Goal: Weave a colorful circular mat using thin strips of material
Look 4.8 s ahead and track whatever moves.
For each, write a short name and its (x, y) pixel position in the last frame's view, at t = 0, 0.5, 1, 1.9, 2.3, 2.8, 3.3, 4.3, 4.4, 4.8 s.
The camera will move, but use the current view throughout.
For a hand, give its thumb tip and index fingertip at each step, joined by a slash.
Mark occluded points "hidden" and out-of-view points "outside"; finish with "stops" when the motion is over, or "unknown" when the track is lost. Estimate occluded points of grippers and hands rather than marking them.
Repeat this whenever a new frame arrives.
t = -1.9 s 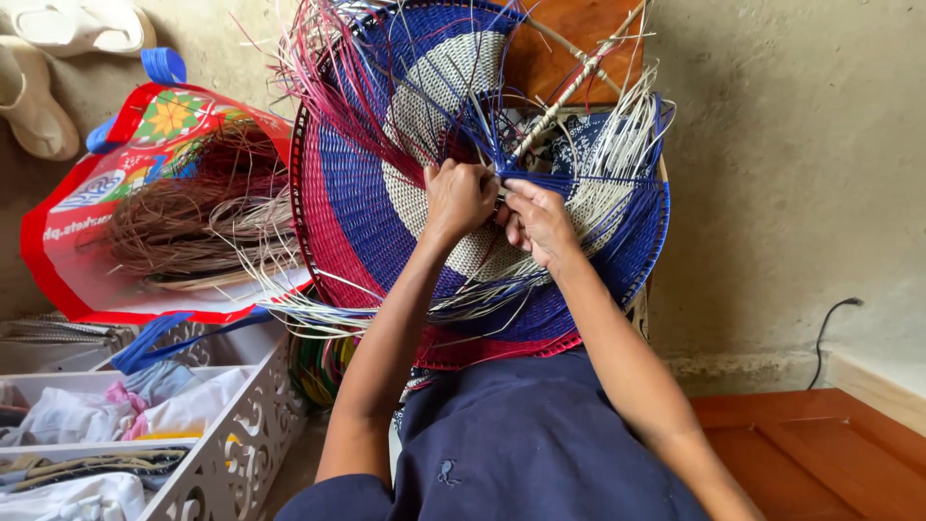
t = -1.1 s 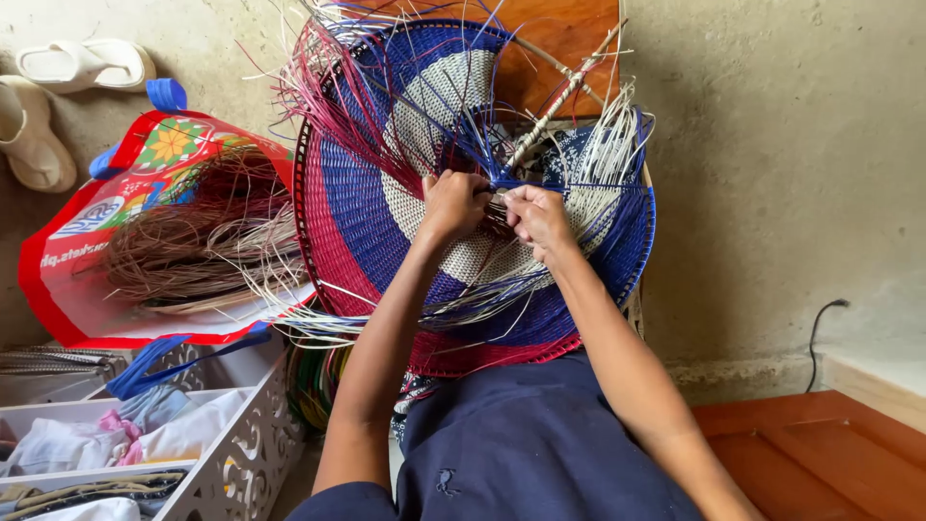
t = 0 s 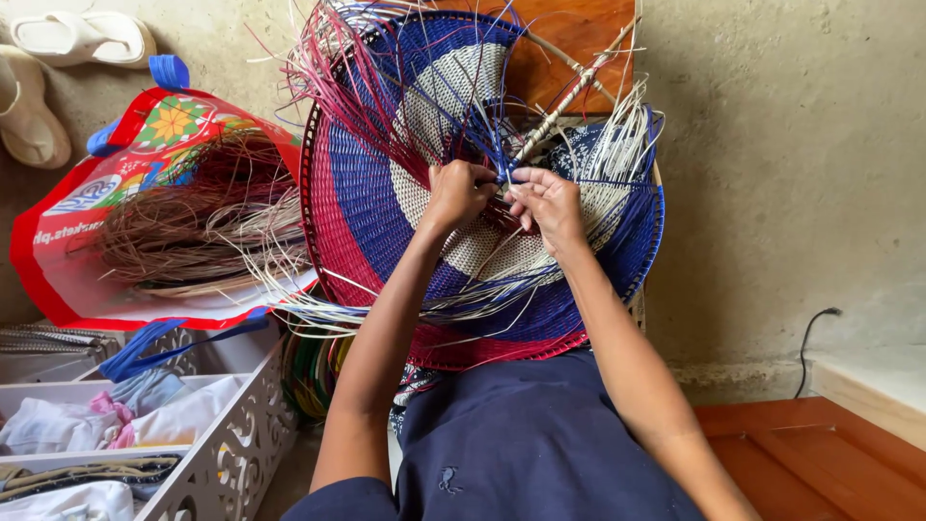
right hand: (513, 186)/(516, 175) (503, 190)/(515, 175) (503, 183)/(515, 170) (504, 179)/(499, 174) (500, 135)/(503, 128) (523, 174)/(525, 172) (509, 174)/(521, 175) (476, 149)/(494, 154) (476, 147)/(492, 151) (487, 144)/(484, 146)

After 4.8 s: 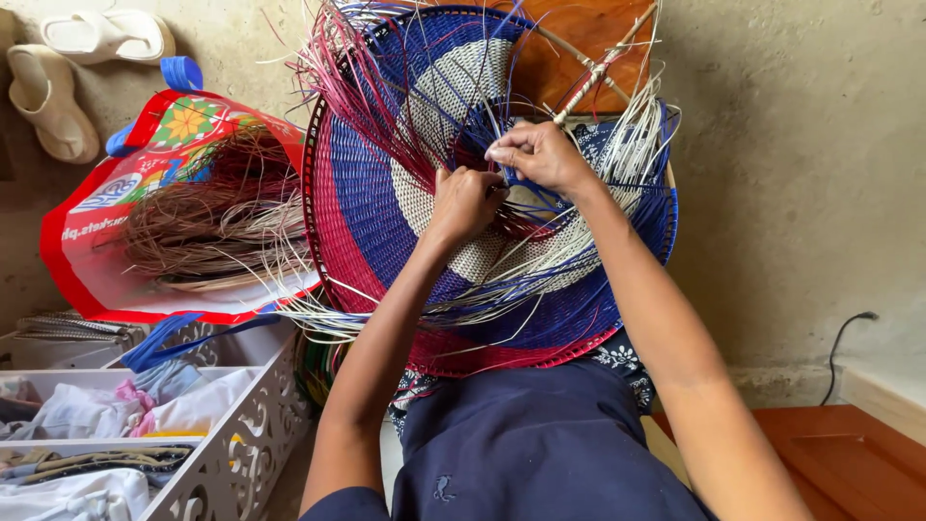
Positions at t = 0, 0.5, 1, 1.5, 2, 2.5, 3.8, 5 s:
red, blue and white circular woven mat with loose strips: (489, 188) (491, 197) (499, 203) (492, 196) (488, 207) (487, 216) stops
left hand: (503, 195)/(499, 186) (513, 193)/(494, 208) (514, 203)/(497, 207) (583, 169)/(579, 156) (582, 188)/(577, 190) (576, 192)/(569, 194) (571, 192)/(561, 197) (580, 206)/(584, 205)
right hand: (492, 152)/(490, 153) (493, 127)/(490, 152) (506, 125)/(503, 141) (611, 183)/(617, 193) (582, 175)/(602, 182) (689, 193)/(714, 167) (620, 210)/(613, 155) (591, 213)/(606, 204)

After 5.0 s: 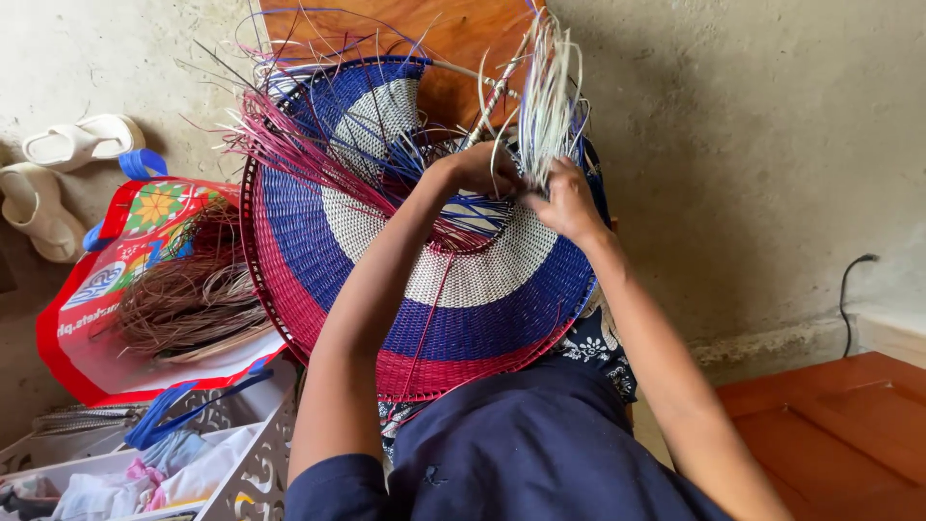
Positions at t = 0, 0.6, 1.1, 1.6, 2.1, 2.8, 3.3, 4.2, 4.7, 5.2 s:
red, blue and white circular woven mat with loose strips: (422, 229) (419, 231) (423, 229) (418, 229) (411, 229) (409, 234) (408, 236) (407, 233) stops
left hand: (510, 193)/(516, 192) (515, 188)/(511, 178) (528, 184)/(519, 181) (511, 187)/(504, 191) (500, 195)/(497, 195) (504, 193)/(505, 199) (498, 198)/(499, 199) (508, 193)/(511, 193) stops
right hand: (515, 197)/(526, 186) (523, 183)/(531, 179) (529, 147)/(540, 143) (520, 191)/(533, 185) (516, 192)/(532, 180) (518, 201)/(531, 197) (521, 193)/(530, 189) (518, 171)/(526, 169) (522, 171)/(532, 170) (529, 204)/(534, 191)

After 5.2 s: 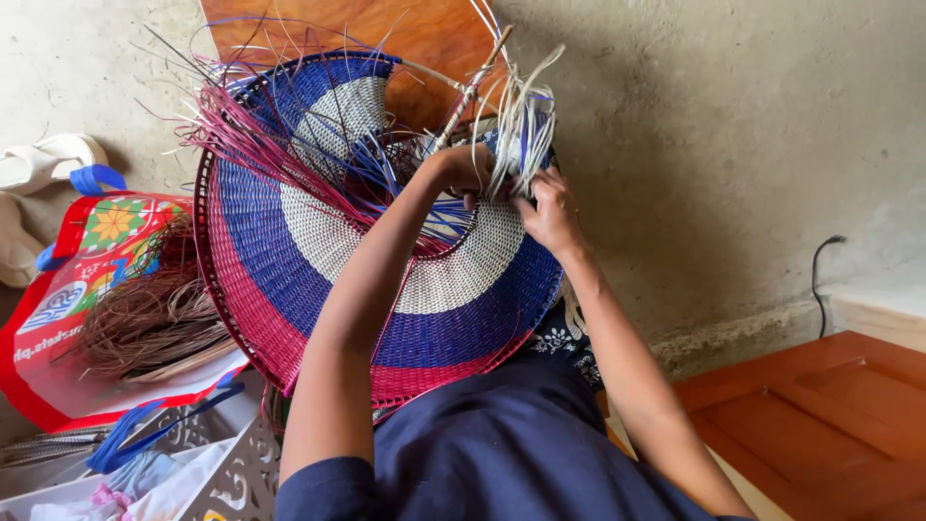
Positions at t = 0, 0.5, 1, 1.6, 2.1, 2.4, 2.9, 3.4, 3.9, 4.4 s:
left hand: (485, 188)/(481, 194) (496, 186)/(497, 186) (496, 191)/(492, 194) (496, 186)/(493, 189) (496, 171)/(494, 177) (512, 189)/(504, 187) (503, 183)/(496, 181) (506, 182)/(499, 178) (516, 193)/(515, 183) (514, 192)/(515, 183)
right hand: (507, 201)/(511, 188) (512, 178)/(519, 176) (500, 206)/(513, 200) (509, 190)/(523, 191) (514, 186)/(521, 179) (517, 160)/(526, 158) (504, 198)/(518, 190) (513, 186)/(523, 179) (518, 159)/(525, 157) (523, 178)/(530, 171)

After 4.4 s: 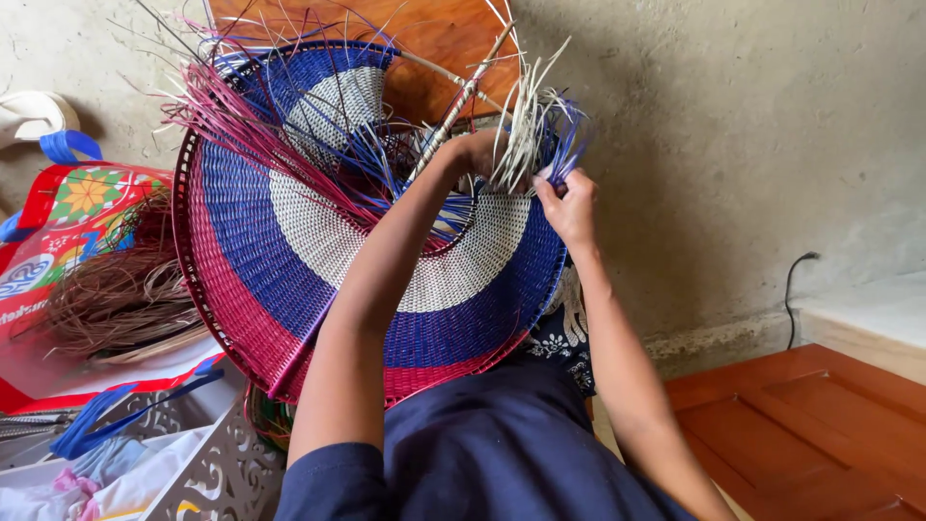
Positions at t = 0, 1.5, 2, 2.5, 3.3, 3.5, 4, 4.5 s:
left hand: (522, 197)/(522, 187) (522, 199)/(526, 180) (530, 200)/(528, 186) (522, 197)/(524, 190) (533, 213)/(534, 195) (521, 192)/(522, 180) (531, 216)/(528, 206) (528, 200)/(529, 191)

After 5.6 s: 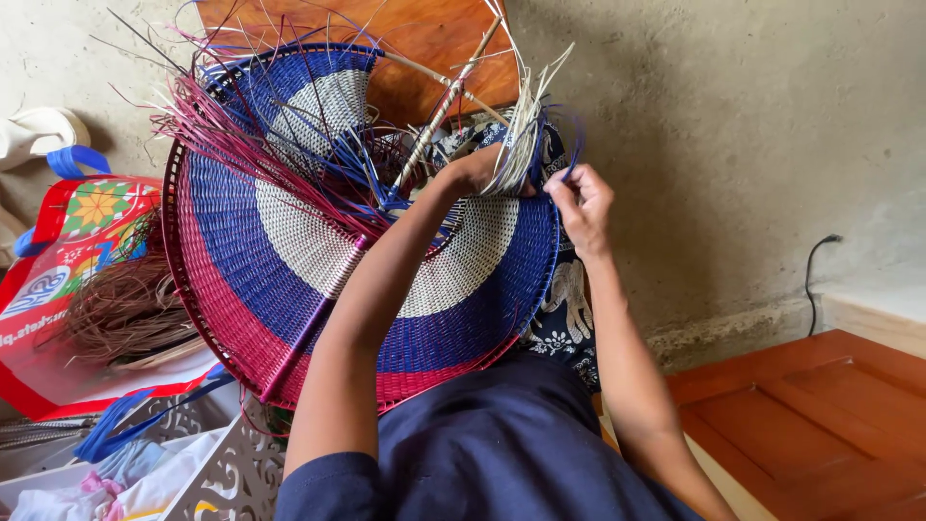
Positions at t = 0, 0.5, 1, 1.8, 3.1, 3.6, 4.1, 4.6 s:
left hand: (534, 197)/(530, 192) (524, 190)/(526, 185) (538, 188)/(528, 177) (522, 178)/(527, 175) (520, 184)/(519, 183) (529, 190)/(524, 178) stops
right hand: (547, 182)/(549, 183) (519, 196)/(536, 192) (537, 172)/(547, 175) (534, 187)/(541, 185) (527, 197)/(535, 192) (540, 173)/(546, 177) (534, 192)/(540, 195) (537, 154)/(542, 152)

